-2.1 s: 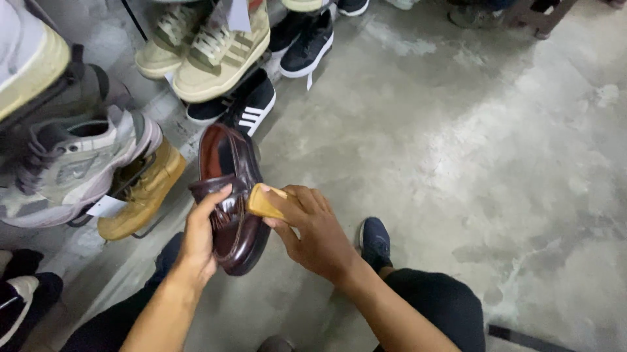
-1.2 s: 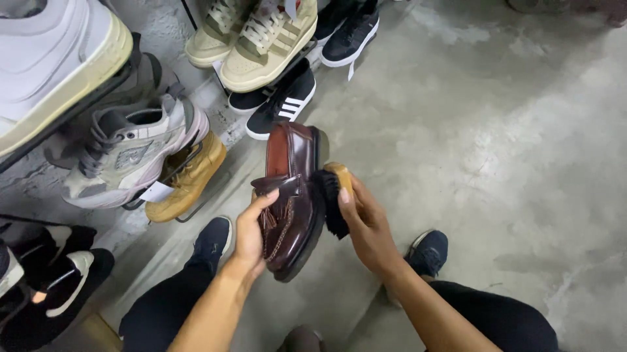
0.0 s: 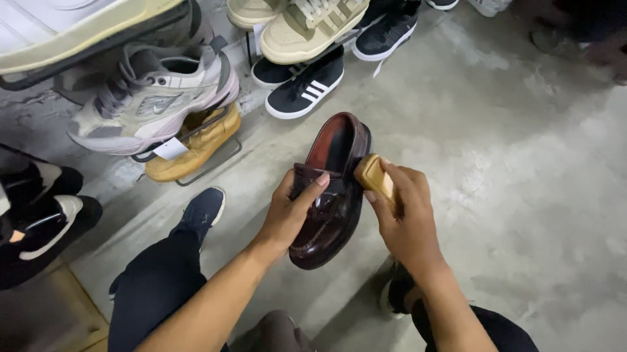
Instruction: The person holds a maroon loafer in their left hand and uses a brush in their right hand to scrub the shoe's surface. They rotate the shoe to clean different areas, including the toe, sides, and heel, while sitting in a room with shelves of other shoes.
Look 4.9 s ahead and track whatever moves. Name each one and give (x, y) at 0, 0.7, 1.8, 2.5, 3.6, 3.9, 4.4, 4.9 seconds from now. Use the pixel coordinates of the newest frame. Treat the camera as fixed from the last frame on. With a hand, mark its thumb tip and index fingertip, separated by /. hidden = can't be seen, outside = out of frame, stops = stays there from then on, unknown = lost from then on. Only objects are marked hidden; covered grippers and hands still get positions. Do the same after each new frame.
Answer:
maroon leather loafer: (330, 191) (329, 192) (313, 181) (313, 181) (329, 195) (331, 197) (328, 191) (324, 187)
wooden shoe brush: (378, 183) (354, 218) (337, 220) (353, 203) (351, 234) (368, 208) (342, 223) (334, 239)
left hand: (334, 177)/(326, 178) (336, 182)/(325, 182) (309, 170)/(304, 167) (314, 160)/(305, 157) (326, 181)/(324, 172) (329, 184)/(326, 175) (336, 177)/(328, 174) (331, 178)/(320, 174)
right hand: (371, 193)/(385, 164) (348, 236)/(353, 206) (337, 242)/(338, 207) (353, 220)/(357, 202) (338, 245)/(341, 228) (358, 220)/(364, 199) (334, 238)/(341, 217) (321, 249)/(322, 226)

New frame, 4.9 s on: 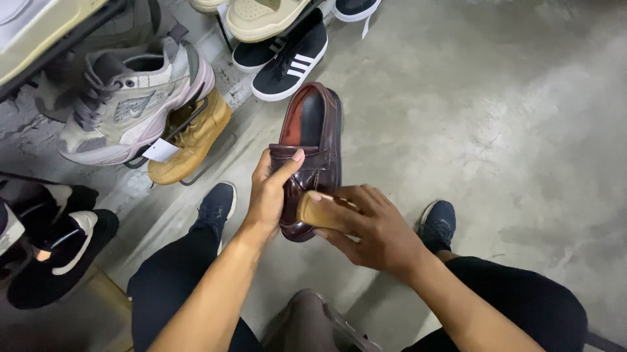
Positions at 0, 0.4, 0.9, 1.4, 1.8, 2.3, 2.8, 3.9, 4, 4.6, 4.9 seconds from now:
maroon leather loafer: (309, 161) (302, 158) (306, 163) (309, 165) (314, 166) (311, 171) (331, 178) (321, 181) (322, 186) (315, 194) (324, 197)
wooden shoe brush: (327, 212) (329, 199) (339, 200) (334, 204) (344, 184) (359, 177) (374, 181) (370, 178) (349, 185) (340, 202) (351, 190)
left hand: (313, 150)/(304, 149) (303, 145)/(296, 144) (306, 148)/(300, 146) (307, 153)/(301, 153) (312, 153)/(305, 155) (296, 153)/(291, 155) (336, 188)/(323, 160) (297, 163)/(299, 175) (301, 166)/(304, 177) (299, 174)/(300, 183) (306, 176)/(308, 184)
right hand: (317, 224)/(312, 201) (331, 217)/(330, 188) (340, 216)/(337, 192) (336, 217)/(329, 192) (342, 201)/(345, 173) (362, 181)/(370, 152) (377, 180)/(385, 143) (358, 188)/(373, 157) (337, 200)/(351, 172) (337, 217)/(336, 189) (342, 209)/(354, 168)

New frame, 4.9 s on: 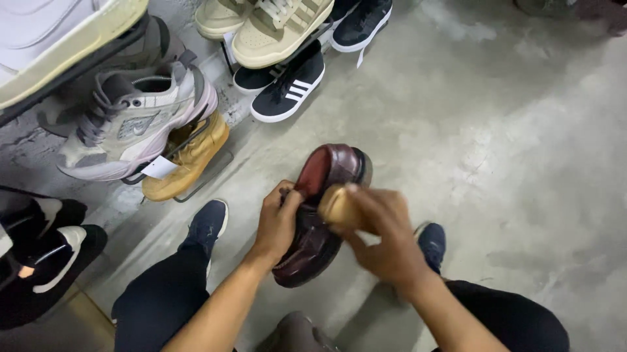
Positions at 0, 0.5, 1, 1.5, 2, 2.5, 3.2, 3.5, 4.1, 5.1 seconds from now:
wooden shoe brush: (345, 208) (356, 210) (363, 204) (365, 183) (365, 180) (365, 182) (370, 173) (358, 184) (387, 173) (386, 179)
left hand: (300, 194)/(302, 202) (304, 202)/(306, 204) (299, 200)/(303, 202) (296, 200)/(301, 203) (295, 197)/(300, 204) (297, 194)/(299, 199) (299, 198)/(305, 202) (304, 201)/(310, 207) (310, 201)/(308, 206) (308, 206)/(307, 206)
right hand: (335, 227)/(348, 188) (346, 226)/(362, 190) (354, 214)/(376, 187) (355, 201)/(378, 167) (349, 197)/(375, 161) (350, 200)/(373, 164) (357, 187)/(380, 154) (346, 197)/(370, 159) (375, 172)/(399, 149) (377, 181)/(397, 156)

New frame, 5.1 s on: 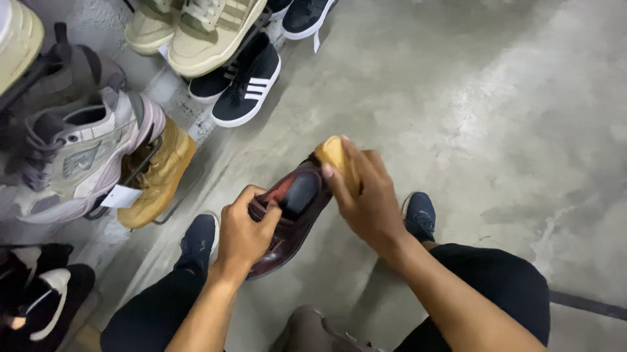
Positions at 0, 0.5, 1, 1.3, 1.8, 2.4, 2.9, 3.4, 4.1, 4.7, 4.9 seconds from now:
maroon leather loafer: (290, 217) (284, 221) (287, 224) (291, 221) (288, 223) (289, 220) (285, 218) (281, 216) (304, 201) (301, 197) (308, 199)
wooden shoe brush: (337, 165) (329, 169) (328, 168) (334, 162) (327, 163) (298, 189) (302, 188) (302, 180) (344, 139) (319, 156) (347, 135)
left hand: (272, 206)/(271, 206) (267, 210)/(266, 209) (270, 211)/(267, 210) (275, 210)/(271, 214) (269, 203)/(271, 208) (263, 202)/(269, 211) (257, 200)/(264, 209) (250, 200)/(260, 206) (277, 185)/(280, 195) (274, 179)/(280, 188) (283, 182)/(289, 190)
right hand: (327, 169)/(345, 140) (320, 174)/(333, 142) (324, 171)/(330, 142) (323, 161)/(339, 144) (318, 172)/(335, 135) (291, 209)/(297, 166) (297, 202)/(299, 162) (298, 203)/(304, 163) (333, 153)/(352, 111) (312, 176)/(323, 133) (338, 149)/(357, 110)

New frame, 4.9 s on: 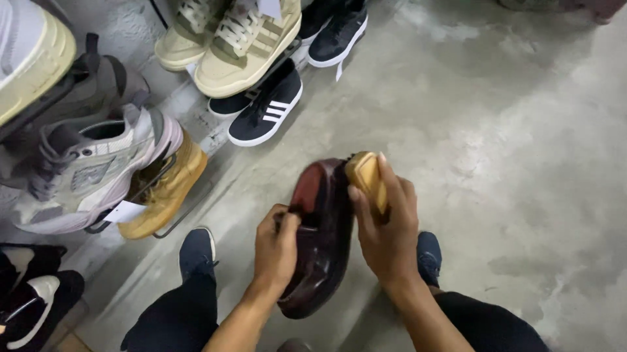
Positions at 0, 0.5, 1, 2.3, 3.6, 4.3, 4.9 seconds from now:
maroon leather loafer: (317, 238) (313, 238) (303, 239) (300, 241) (299, 246) (301, 242) (307, 248)
wooden shoe brush: (368, 182) (357, 182) (332, 201) (330, 216) (339, 206) (351, 195) (346, 194)
left hand: (293, 217)/(298, 226) (288, 216)/(293, 227) (278, 218)/(287, 224) (273, 218)/(278, 229) (277, 222)/(287, 233) (278, 221)/(279, 234) (285, 225)/(289, 233)
right hand: (358, 195)/(382, 158) (345, 196)/(369, 159) (322, 220)/(340, 181) (317, 237)/(336, 193) (326, 219)/(346, 178) (336, 207)/(359, 170) (340, 207)/(359, 166)

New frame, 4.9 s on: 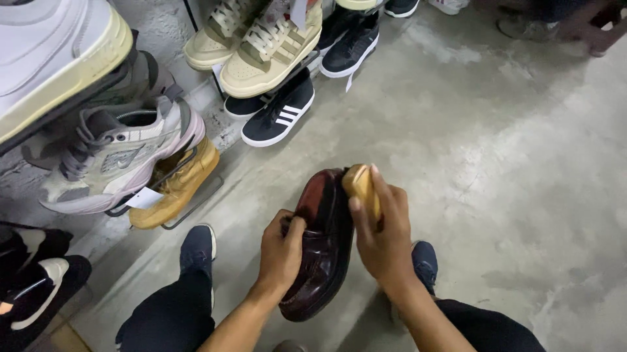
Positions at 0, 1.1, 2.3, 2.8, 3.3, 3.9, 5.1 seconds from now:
wooden shoe brush: (362, 193) (349, 214) (364, 204) (355, 209) (354, 210) (343, 220) (378, 196)
right hand: (356, 204)/(375, 167) (336, 230)/(362, 197) (353, 216)/(376, 181) (344, 226)/(368, 186) (343, 227)/(366, 188) (332, 239)/(351, 199) (365, 207)/(389, 171)

